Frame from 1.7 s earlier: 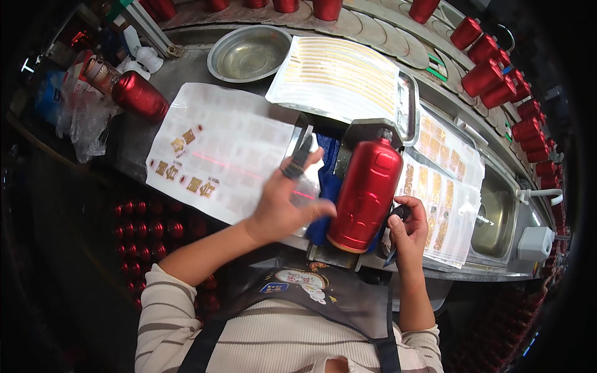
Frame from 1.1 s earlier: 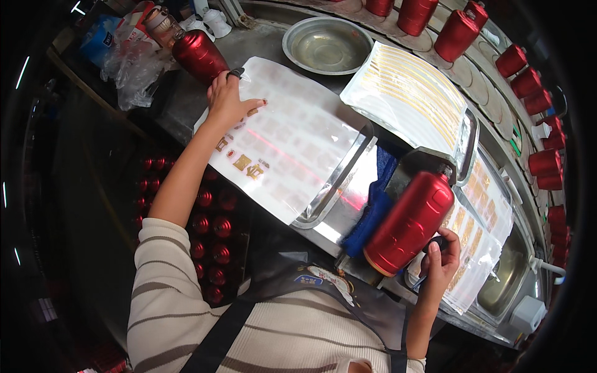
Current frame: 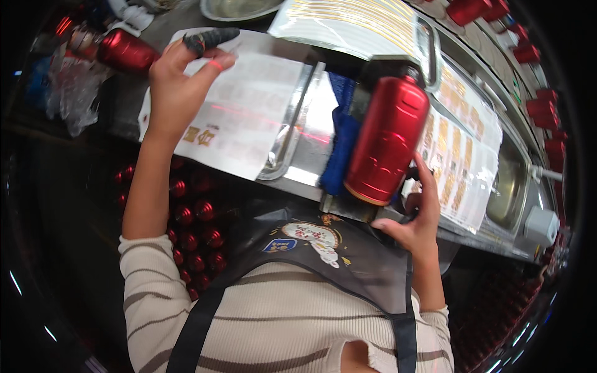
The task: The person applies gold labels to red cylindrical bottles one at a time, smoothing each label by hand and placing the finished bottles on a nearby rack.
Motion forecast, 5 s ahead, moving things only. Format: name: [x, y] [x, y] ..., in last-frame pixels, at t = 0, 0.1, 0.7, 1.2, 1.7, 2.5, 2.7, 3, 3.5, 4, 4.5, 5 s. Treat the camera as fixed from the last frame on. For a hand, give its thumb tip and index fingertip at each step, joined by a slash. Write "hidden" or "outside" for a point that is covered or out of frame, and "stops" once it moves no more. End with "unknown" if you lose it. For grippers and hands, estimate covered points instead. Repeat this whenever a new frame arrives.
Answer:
left hand: [225, 60]/[222, 47] [266, 90]/[265, 70] [413, 102]/[415, 88] [390, 80]/[380, 52] [390, 157]/[374, 120] [392, 151]/[379, 114] [393, 152]/[378, 113] [392, 152]/[372, 114] [393, 150]/[375, 118] [391, 154]/[375, 113] [397, 126]/[378, 97] [405, 91]/[387, 84]
right hand: [377, 214]/[418, 155] [377, 203]/[417, 152] [400, 153]/[421, 124] [404, 156]/[424, 121] [397, 151]/[413, 105] [393, 148]/[414, 99] [394, 148]/[418, 99] [408, 133]/[426, 103] [410, 109]/[421, 90] [407, 104]/[413, 94] [420, 103]/[417, 91] [409, 102]/[414, 92]

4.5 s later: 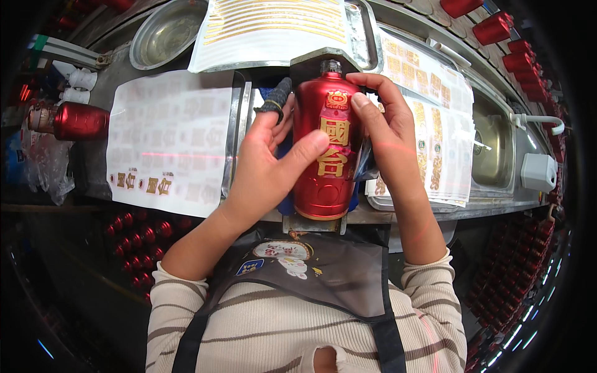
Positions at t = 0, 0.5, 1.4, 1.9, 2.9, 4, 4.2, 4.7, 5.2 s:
blue plastic scraper: [365, 163] [359, 167] [363, 162] [361, 182] [360, 180] [363, 202] [360, 206] stops
left hand: [325, 133]/[306, 104] [327, 91]/[310, 86] [336, 88]/[314, 83] [328, 131]/[297, 121] [330, 123]/[306, 108] [309, 143]/[302, 119] [327, 159]/[305, 136] [328, 155]/[309, 131] [324, 152]/[311, 128]
right hand: [351, 96]/[349, 82] [340, 99]/[347, 84] [343, 95]/[348, 78] [352, 134]/[366, 87] [350, 118]/[360, 88] [351, 148]/[367, 99] [343, 154]/[367, 97] stops

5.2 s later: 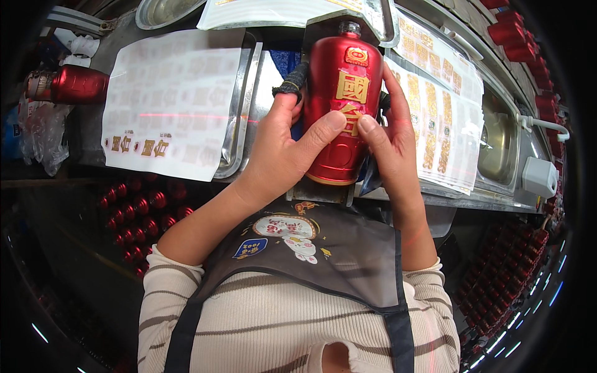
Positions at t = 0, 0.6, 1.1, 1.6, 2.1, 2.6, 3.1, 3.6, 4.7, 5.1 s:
blue plastic scraper: [369, 174] [366, 170] [367, 154] [370, 147] [405, 120] [365, 24] [380, 44] [350, 153] [380, 186] [365, 180]
left hand: [340, 112]/[325, 90] [354, 104]/[326, 88] [348, 81]/[325, 70] [355, 69]/[328, 55] [362, 69]/[327, 56] [339, 123]/[306, 100] [341, 123]/[309, 102] [329, 117]/[308, 79] [348, 152]/[339, 121] [306, 135]/[297, 110]
right hand: [359, 117]/[381, 68] [357, 105]/[381, 66] [361, 85]/[379, 65] [366, 75]/[376, 61] [417, 79]/[399, 70] [372, 39]/[380, 16] [377, 55]/[387, 38] [361, 169]/[363, 156] [381, 130]/[384, 123] [359, 117]/[378, 108]

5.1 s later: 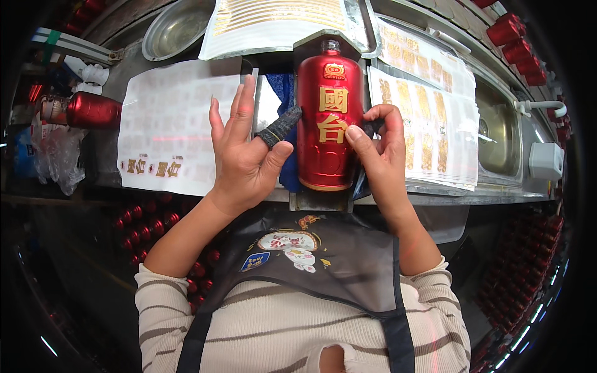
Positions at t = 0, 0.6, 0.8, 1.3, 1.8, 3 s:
red cylindrical bottle: [328, 119] [327, 119] [328, 119] [329, 120] [331, 122] [343, 123]
blue plastic scraper: [360, 185] [356, 182] [356, 182] [360, 174] [364, 126] hidden
left hand: [300, 149]/[292, 127] [315, 119]/[310, 101] [321, 112]/[298, 104] [307, 59]/[308, 60] [328, 66]/[328, 68] [343, 86]/[332, 81]
right hand: [348, 127]/[367, 116] [345, 126]/[365, 119] [345, 127]/[366, 119] [350, 119]/[366, 111] [342, 71]/[362, 69] [364, 78]/[367, 63]

